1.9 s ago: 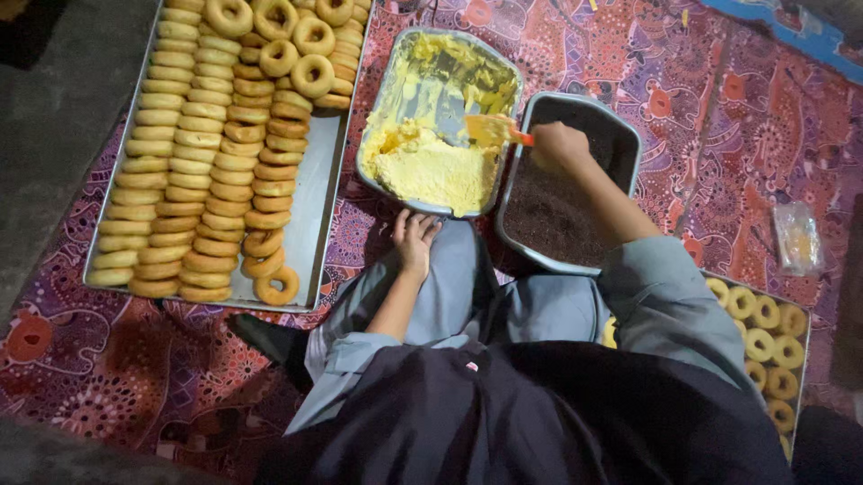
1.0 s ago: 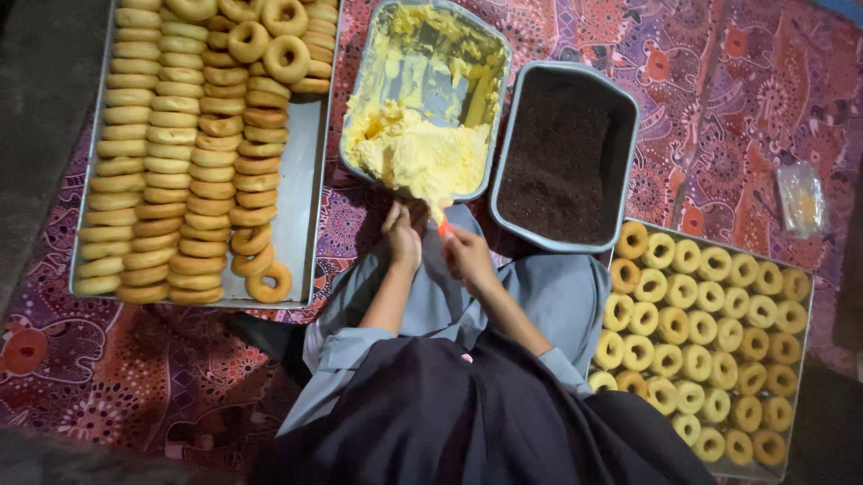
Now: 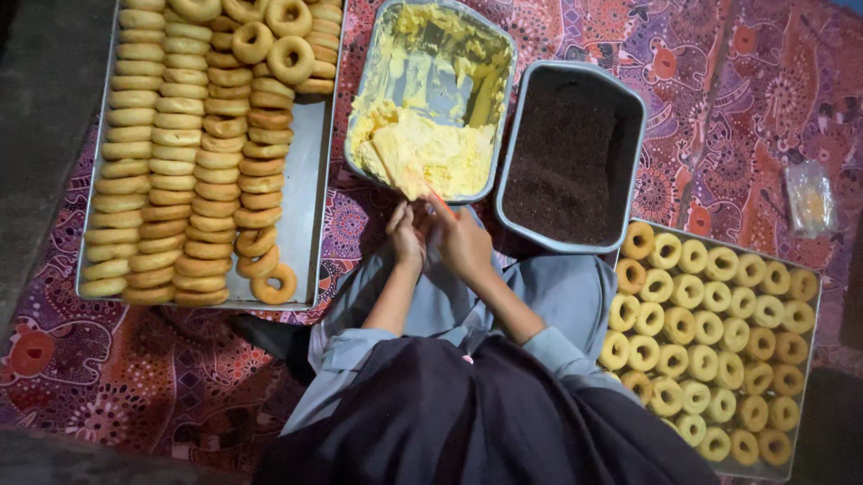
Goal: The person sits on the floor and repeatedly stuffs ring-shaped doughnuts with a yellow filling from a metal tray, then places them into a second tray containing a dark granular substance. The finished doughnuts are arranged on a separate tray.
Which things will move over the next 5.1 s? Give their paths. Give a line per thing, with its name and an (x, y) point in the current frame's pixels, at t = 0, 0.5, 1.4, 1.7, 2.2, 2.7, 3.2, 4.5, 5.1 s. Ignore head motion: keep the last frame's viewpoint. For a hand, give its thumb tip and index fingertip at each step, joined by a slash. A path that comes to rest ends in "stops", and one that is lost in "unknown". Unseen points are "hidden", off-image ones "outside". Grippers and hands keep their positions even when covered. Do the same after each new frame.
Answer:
orange-handled spatula: (410, 178) (417, 191) (361, 115) stops
golden ring doughnut: (256, 241) (256, 241) (264, 244) (269, 245) (402, 241) (407, 255) (426, 264) (377, 243) (386, 213)
browned ring doughnut: (259, 263) (259, 263) hidden hidden (446, 256) (458, 257) (431, 242) (431, 153) (432, 166)
left hand: (408, 207)/(410, 194) (410, 211)/(414, 197) (289, 254)/(258, 240) (280, 257)/(258, 245) (396, 250)/(408, 244) (388, 270)/(411, 258) (427, 269)/(442, 256) (348, 244)/(368, 232) (360, 209)/(378, 203)
right hand: (451, 230)/(438, 202) (445, 229)/(426, 202) (437, 169)/(443, 144) (510, 231)/(507, 222) (464, 265)/(466, 256) (465, 305)/(475, 290) (446, 302)/(446, 288) (432, 173)/(426, 153) (423, 186)/(422, 163)

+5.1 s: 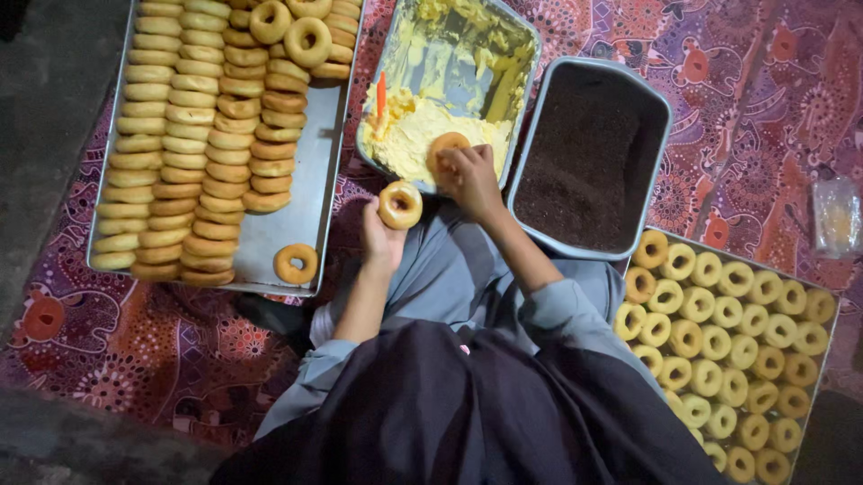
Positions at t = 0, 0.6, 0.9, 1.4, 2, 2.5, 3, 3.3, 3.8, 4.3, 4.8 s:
golden ring doughnut: (399, 205) (395, 203) (404, 199) (457, 210) (558, 194) (590, 208) (665, 272) stops
browned ring doughnut: (448, 156) (410, 187) (460, 161) (495, 201) (597, 221) (594, 229) (667, 286) (663, 280) hidden hidden hidden
golden ring doughnut: hidden hidden hidden hidden hidden hidden hidden hidden (382, 226) (392, 243) (381, 213)
browned ring doughnut: hidden hidden hidden hidden hidden hidden hidden hidden (415, 222) (406, 234) (392, 193)
left hand: (372, 198)/(392, 193) (383, 206)/(398, 191) (383, 212)/(398, 195) (454, 214)/(468, 198) (561, 200)/(554, 199) (571, 204)/(581, 209) (370, 225)/(368, 221) (259, 185)/(227, 200) (400, 229)/(370, 216) (376, 221)/(397, 211) (357, 196)/(389, 191)
right hand: (439, 180)/(439, 157) (421, 207)/(422, 193) (455, 173)/(455, 159) (496, 227)/(502, 210) (618, 229)/(621, 215) (629, 216)/(623, 204) (684, 271)/(674, 275) (680, 267)/(701, 275) (438, 261)/(434, 235) (411, 255)/(418, 238) (401, 215)/(399, 199)

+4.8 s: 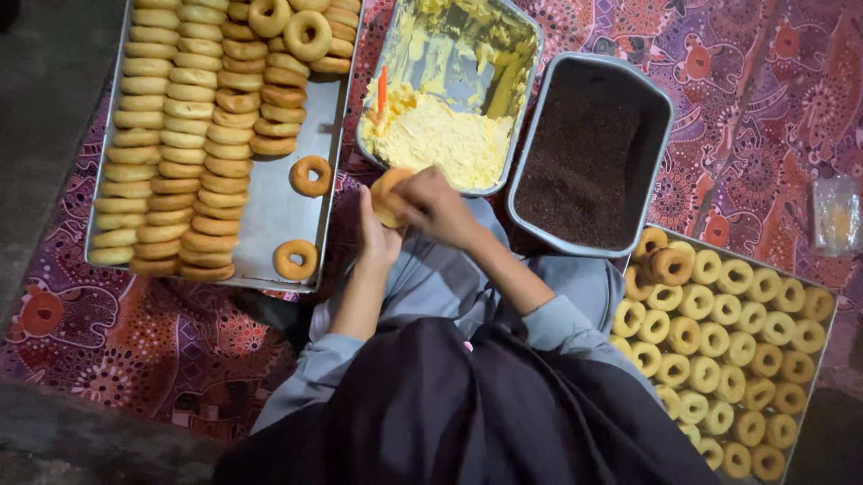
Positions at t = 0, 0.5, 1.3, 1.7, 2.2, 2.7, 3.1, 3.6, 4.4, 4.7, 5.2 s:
golden ring doughnut: (384, 207) (386, 205) (405, 201) (490, 209) (563, 186) (593, 194) (731, 277) (704, 273) stops
browned ring doughnut: (395, 189) (399, 193) (438, 186) (569, 198) (618, 225) (594, 216) (720, 292) hidden hidden hidden hidden
golden ring doughnut: (295, 259) (295, 259) (295, 259) (295, 259) (295, 259) (295, 259) (295, 259) (293, 263) (416, 237) (409, 256) (386, 226)
browned ring doughnut: (311, 175) (311, 175) (311, 175) (311, 175) (311, 175) (311, 175) (311, 175) (311, 175) (450, 237) (440, 260) (414, 212)
left hand: (360, 191)/(392, 185) (367, 192)/(390, 189) (381, 193)/(405, 180) (477, 200)/(495, 194) (566, 195)/(561, 190) (565, 196)/(581, 188) (495, 198)/(492, 182) (309, 256)/(296, 255) (417, 243)/(407, 217) (396, 235)/(423, 224) (358, 213)/(383, 203)
right hand: (405, 211)/(402, 195) (412, 216)/(407, 200) (447, 213)/(439, 194) (562, 206)/(570, 197) (632, 230)/(637, 217) (626, 205)/(643, 191) (743, 284)/(737, 279) (707, 275)/(715, 295) (448, 254)/(463, 220) (448, 248)/(451, 228) (420, 230)/(421, 205)

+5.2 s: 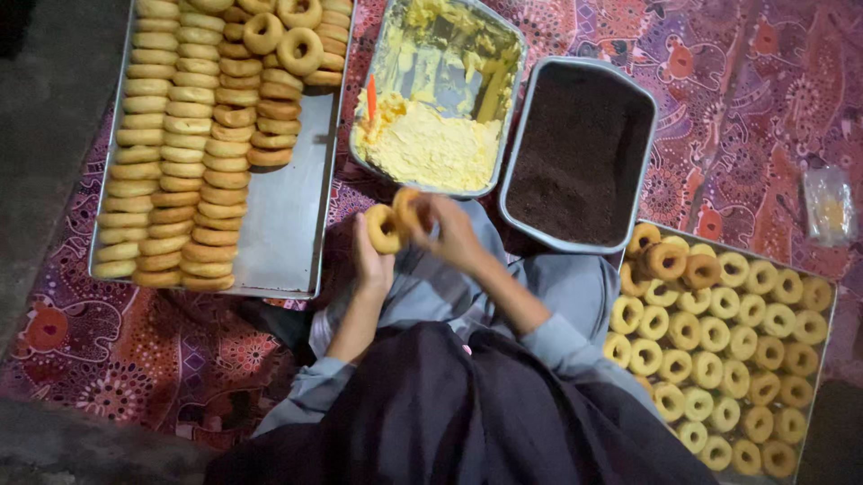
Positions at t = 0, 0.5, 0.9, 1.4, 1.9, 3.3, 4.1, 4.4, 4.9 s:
golden ring doughnut: (383, 229) (384, 203) (381, 207) (411, 205) (545, 200) (753, 287) (723, 290) stops
browned ring doughnut: (409, 213) (407, 189) (394, 198) (437, 197) (583, 206) (737, 303) hidden hidden hidden
golden ring doughnut: hidden hidden hidden hidden hidden hidden hidden (266, 148) (433, 213)
left hand: (355, 217)/(380, 207) (357, 196)/(383, 185) (358, 198)/(386, 187) (381, 195)/(411, 184) (543, 205)/(535, 201) (456, 204)/(460, 194) (256, 143)/(225, 143) (261, 146)/(255, 157) (388, 241)/(373, 224)
right hand: (415, 231)/(416, 206) (408, 202)/(404, 184) (402, 212)/(398, 192) (445, 217)/(442, 193) (590, 215)/(593, 199) (781, 295)/(771, 287) (694, 326)/(704, 327) (640, 273)/(660, 271) (437, 220)/(437, 206)

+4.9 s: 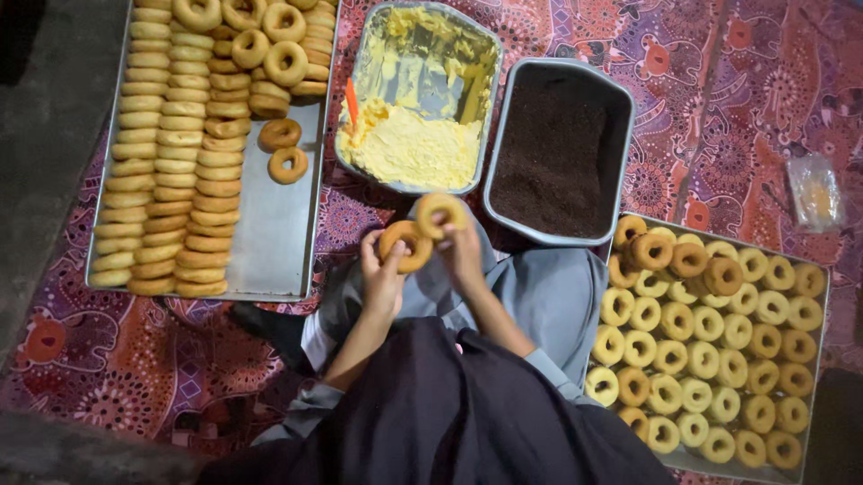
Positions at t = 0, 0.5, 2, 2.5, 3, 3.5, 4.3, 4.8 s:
large metal tray of stacked doughnuts: (216, 139) (216, 139) (216, 139) (216, 139) (216, 139) (216, 139) (216, 139) (255, 151)
browned ring doughnut: (405, 247) (384, 239) (387, 207) (396, 203) (483, 210) (542, 196) (678, 239) (783, 289)
golden ring doughnut: (441, 216) (400, 213) (438, 153) (428, 180) (518, 193) (579, 215) (660, 258) (762, 305)
left hand: (399, 243)/(384, 228) (360, 226)/(383, 221) (363, 203)/(386, 190) (374, 201)/(395, 187) (467, 202)/(481, 198) (535, 201)/(531, 203) (549, 195)/(546, 185) (330, 224)/(301, 217)
right hand: (446, 222)/(444, 209) (408, 233)/(406, 214) (426, 170)/(424, 156) (431, 201)/(428, 183) (518, 206)/(524, 195) (602, 219)/(593, 212) (688, 251)/(674, 247) (790, 288)/(780, 281)

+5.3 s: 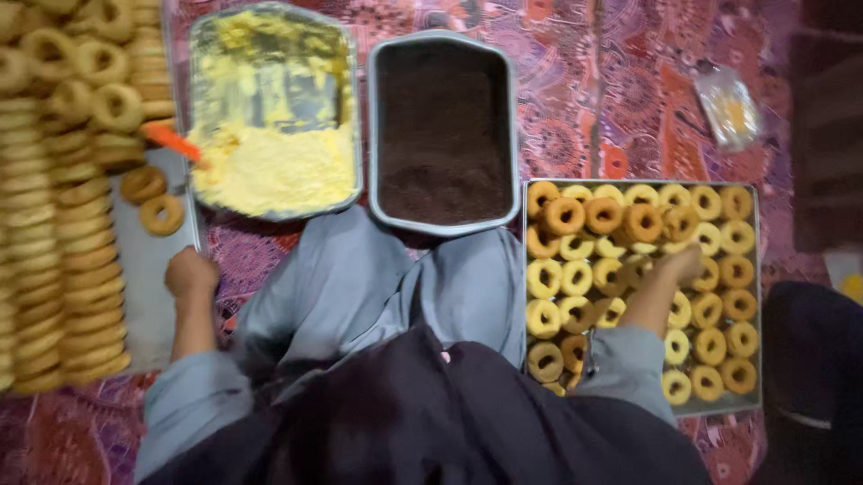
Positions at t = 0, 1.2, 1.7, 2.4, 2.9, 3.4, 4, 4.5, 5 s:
large metal tray of stacked doughnuts: (78, 189) (78, 221) stops
golden ring doughnut: (162, 214) (188, 226) (308, 263) (280, 226) (265, 239) (267, 228) (270, 218) (287, 210) (426, 172)
browned ring doughnut: (143, 185) (167, 215) (346, 226) (274, 183) (253, 221) (254, 210) (275, 191) (286, 183) (460, 168)
left hand: (211, 257)/(199, 256) (203, 234)/(159, 223) (275, 259)/(307, 257) (248, 230)/(273, 218) (235, 232)/(261, 211) (232, 221)/(266, 201) (241, 226)/(264, 205) (264, 223)/(281, 204) (421, 189)/(413, 181)
right hand: (705, 235)/(693, 240) (454, 212)/(455, 203) (344, 233)/(345, 214) (282, 204)/(274, 190) (269, 231)/(261, 216) (274, 226)/(262, 211) (284, 221)/(269, 205) (303, 205)/(295, 192) (473, 172)/(473, 161)

